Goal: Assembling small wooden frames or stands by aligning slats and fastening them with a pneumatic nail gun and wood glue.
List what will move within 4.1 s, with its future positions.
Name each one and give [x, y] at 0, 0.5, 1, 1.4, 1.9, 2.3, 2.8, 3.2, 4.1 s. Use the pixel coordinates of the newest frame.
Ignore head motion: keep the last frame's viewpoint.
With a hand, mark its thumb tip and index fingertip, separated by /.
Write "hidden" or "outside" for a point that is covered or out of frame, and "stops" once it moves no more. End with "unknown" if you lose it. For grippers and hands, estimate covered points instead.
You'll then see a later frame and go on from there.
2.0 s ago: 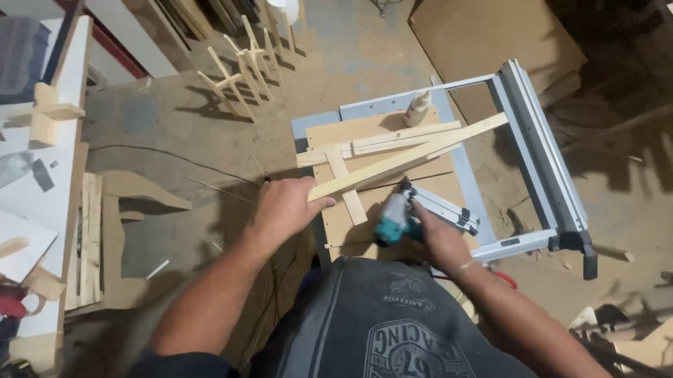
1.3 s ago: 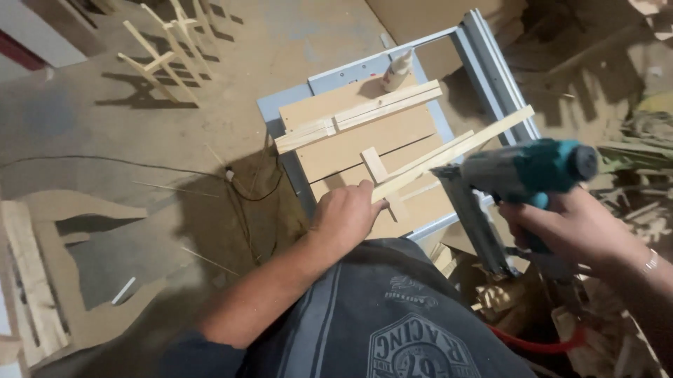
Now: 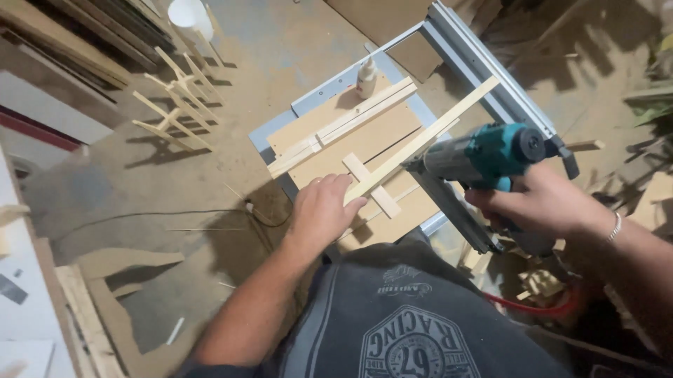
teal pneumatic nail gun: [484, 171] [525, 189] [530, 174] [525, 175] [523, 171] [450, 167] [436, 179] [426, 179] [431, 165]
wooden stand frame with cross brace: [373, 184] [388, 176] [399, 170] [393, 174] [383, 178] [370, 182] [357, 189] [351, 190] [348, 190]
left hand: [364, 202]/[344, 194] [351, 178]/[341, 195] [372, 172]/[345, 199] [360, 165]/[359, 172] [361, 193]/[358, 190] [354, 188]/[370, 175] [352, 193]/[368, 183] [349, 193]/[358, 189] [350, 192]/[362, 179]
right hand: [471, 197]/[482, 206] [511, 212]/[516, 221] [526, 197]/[513, 178] [520, 196]/[516, 191] [517, 195]/[505, 168] [439, 193]/[472, 215] [420, 201]/[443, 226] [410, 201]/[433, 225] [419, 183]/[427, 192]

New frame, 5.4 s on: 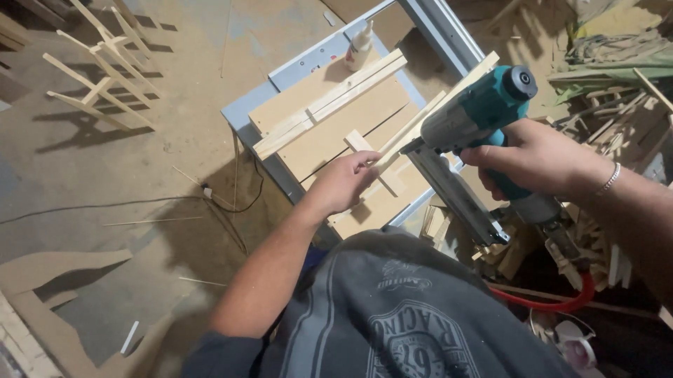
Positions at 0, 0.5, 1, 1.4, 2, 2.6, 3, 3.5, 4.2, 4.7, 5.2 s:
teal pneumatic nail gun: [478, 136] [503, 141] [497, 158] [487, 160] [475, 143] [404, 142] [428, 152] stops
wooden stand frame with cross brace: [376, 164] [379, 163] [392, 157] [403, 154] [392, 101] [363, 136] [306, 137] [252, 124] [199, 306] [203, 341] [208, 314]
notched tapered wooden slat: [332, 109] [332, 109] [332, 109] [332, 109] [332, 109] [332, 109] [332, 109] [332, 109] [332, 109] [339, 102] [344, 89]
left hand: [380, 163]/[381, 156] [371, 166]/[378, 155] [374, 155]/[368, 153] [403, 167]/[380, 178] [373, 195]/[384, 197] [355, 194]/[351, 219] [275, 207]/[292, 207] [213, 244]/[102, 329] [212, 290]/[141, 316] [213, 313]/[142, 351] [217, 289]/[153, 323]
right hand: [465, 154]/[483, 176] [493, 160]/[504, 188] [498, 180]/[502, 178] [499, 177]/[491, 165] [493, 156]/[474, 140] [409, 165]/[398, 142] [471, 174]/[454, 151] [379, 183]/[393, 165] [363, 119]/[354, 84] [356, 110]/[350, 101] [368, 95]/[365, 79]

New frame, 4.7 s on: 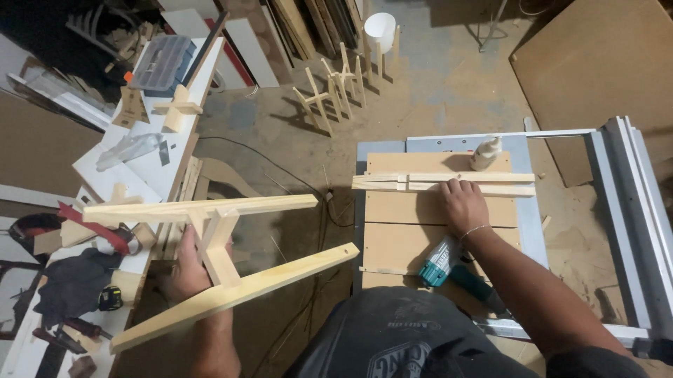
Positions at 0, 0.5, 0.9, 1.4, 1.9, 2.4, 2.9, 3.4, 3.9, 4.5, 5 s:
wooden stand frame with cross brace: [216, 247] [224, 232] [243, 231] [309, 202] [288, 216] [285, 207] [289, 195] [325, 172] [278, 178] [282, 218] [304, 180]
notched tapered wooden slat: [444, 187] [439, 175] [489, 188] [384, 167] [366, 178] [369, 171] [385, 146] [402, 138] [310, 174] [324, 263] [362, 146]
left hand: [231, 238]/[191, 224] [240, 225]/[201, 211] [226, 205]/[233, 215] [321, 206]/[295, 173] [301, 182]/[292, 167] [284, 184]/[291, 199] [288, 193]/[295, 171] [320, 173]/[313, 145] [276, 128]/[286, 131] [310, 212]/[252, 202] [320, 165]/[289, 148]
right hand: [447, 200]/[447, 190] [445, 188]/[449, 175] [502, 176]/[476, 210] [384, 204]/[393, 197] [376, 220]/[384, 207] [364, 210]/[376, 195] [351, 187]/[377, 158] [376, 169]/[387, 143] [320, 229]/[285, 166] [364, 267]/[339, 236] [353, 258]/[347, 213]

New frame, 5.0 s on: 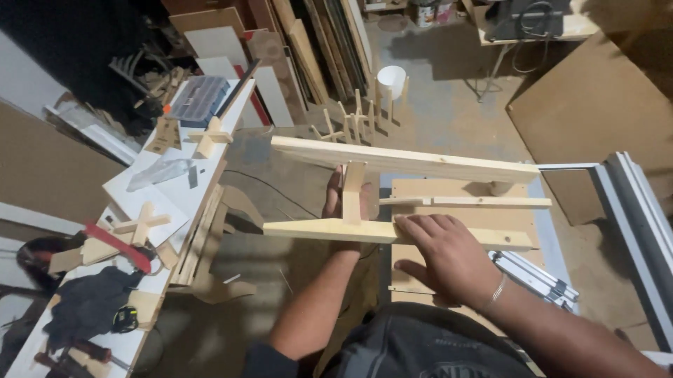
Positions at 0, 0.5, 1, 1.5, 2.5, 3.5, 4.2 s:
teal pneumatic nail gun: [515, 275] [515, 275] [515, 275] [515, 275] [498, 279] [516, 295] [522, 293]
wooden stand frame with cross brace: [352, 194] [387, 225] [424, 232] [419, 245] [418, 239] [418, 248] [417, 245]
notched tapered wooden slat: [405, 165] [435, 190] [477, 219] [467, 231] [467, 224] [471, 242] [474, 240]
left hand: [364, 182]/[334, 168] [406, 222]/[372, 201] [315, 240]/[314, 236] [399, 247]/[398, 234] [405, 241]/[415, 236] [407, 253]/[417, 248] [404, 262]/[400, 256]
right hand: [402, 265]/[397, 221] [442, 266]/[435, 247] [471, 280]/[471, 265] [473, 290]/[472, 273] [494, 318]/[504, 294] [506, 329]/[517, 299] [420, 277]/[433, 278]

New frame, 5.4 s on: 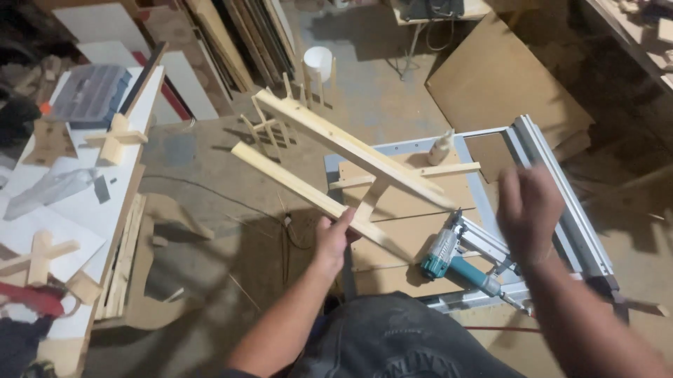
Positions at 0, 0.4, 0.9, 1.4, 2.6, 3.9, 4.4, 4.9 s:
teal pneumatic nail gun: [463, 255] [463, 255] [463, 255] [463, 255] [484, 252] [440, 208] [432, 211] [430, 211]
wooden stand frame with cross brace: [373, 191] [382, 193] [403, 225] [392, 222] [403, 215] [381, 226] stops
notched tapered wooden slat: [352, 149] [349, 160] [371, 212] [364, 209] [375, 212] [350, 225] stops
left hand: [352, 210]/[345, 215] [370, 212]/[359, 216] [379, 220]/[373, 199] [379, 200]/[381, 201] [394, 207]/[397, 207] [386, 207]/[371, 222] stops
right hand: [513, 176]/[512, 199] [387, 238]/[395, 225] [428, 269]/[426, 249] [413, 252]/[411, 238] [478, 284]/[480, 248] [432, 208]/[444, 228] [422, 210]/[433, 229] [421, 210]/[432, 231]

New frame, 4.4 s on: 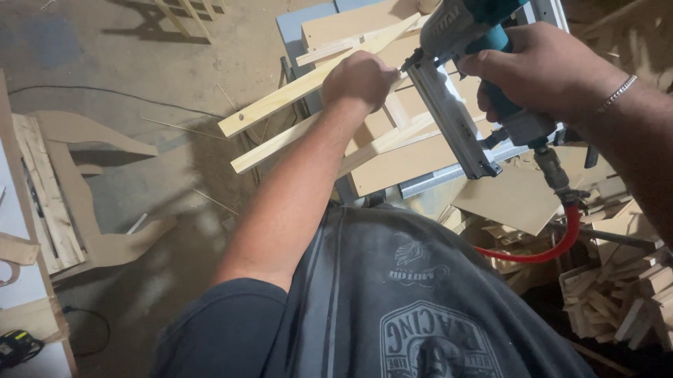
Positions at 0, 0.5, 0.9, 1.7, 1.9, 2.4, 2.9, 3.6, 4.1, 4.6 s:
teal pneumatic nail gun: [475, 61] [469, 63] [486, 59] [480, 62] [484, 57] [485, 67] [553, 65] [496, 88] [447, 76] [539, 71]
wooden stand frame with cross brace: [391, 102] [389, 103] [391, 104] [391, 104] [392, 105] [392, 107] [392, 103] [358, 71] outside outside
notched tapered wooden slat: [349, 105] [348, 106] [349, 105] [349, 106] [352, 104] [352, 106] [360, 96] [317, 62] [282, 47] [357, 47]
left hand: [393, 73]/[379, 91] [397, 70]/[380, 94] [396, 72]/[380, 94] [395, 71]/[381, 98] [393, 71]/[378, 96] [396, 73]/[387, 97] [392, 73]/[393, 91] [339, 95]/[315, 88] [339, 36]/[315, 58] [335, 59]/[388, 88]
right hand: [465, 61]/[477, 87] [460, 62]/[472, 91] [478, 63]/[487, 92] [474, 61]/[479, 78] [478, 61]/[484, 76] [480, 68]/[486, 88] [554, 78]/[548, 86] [490, 105]/[490, 67] [428, 105]/[434, 66] [409, 68]/[393, 0]

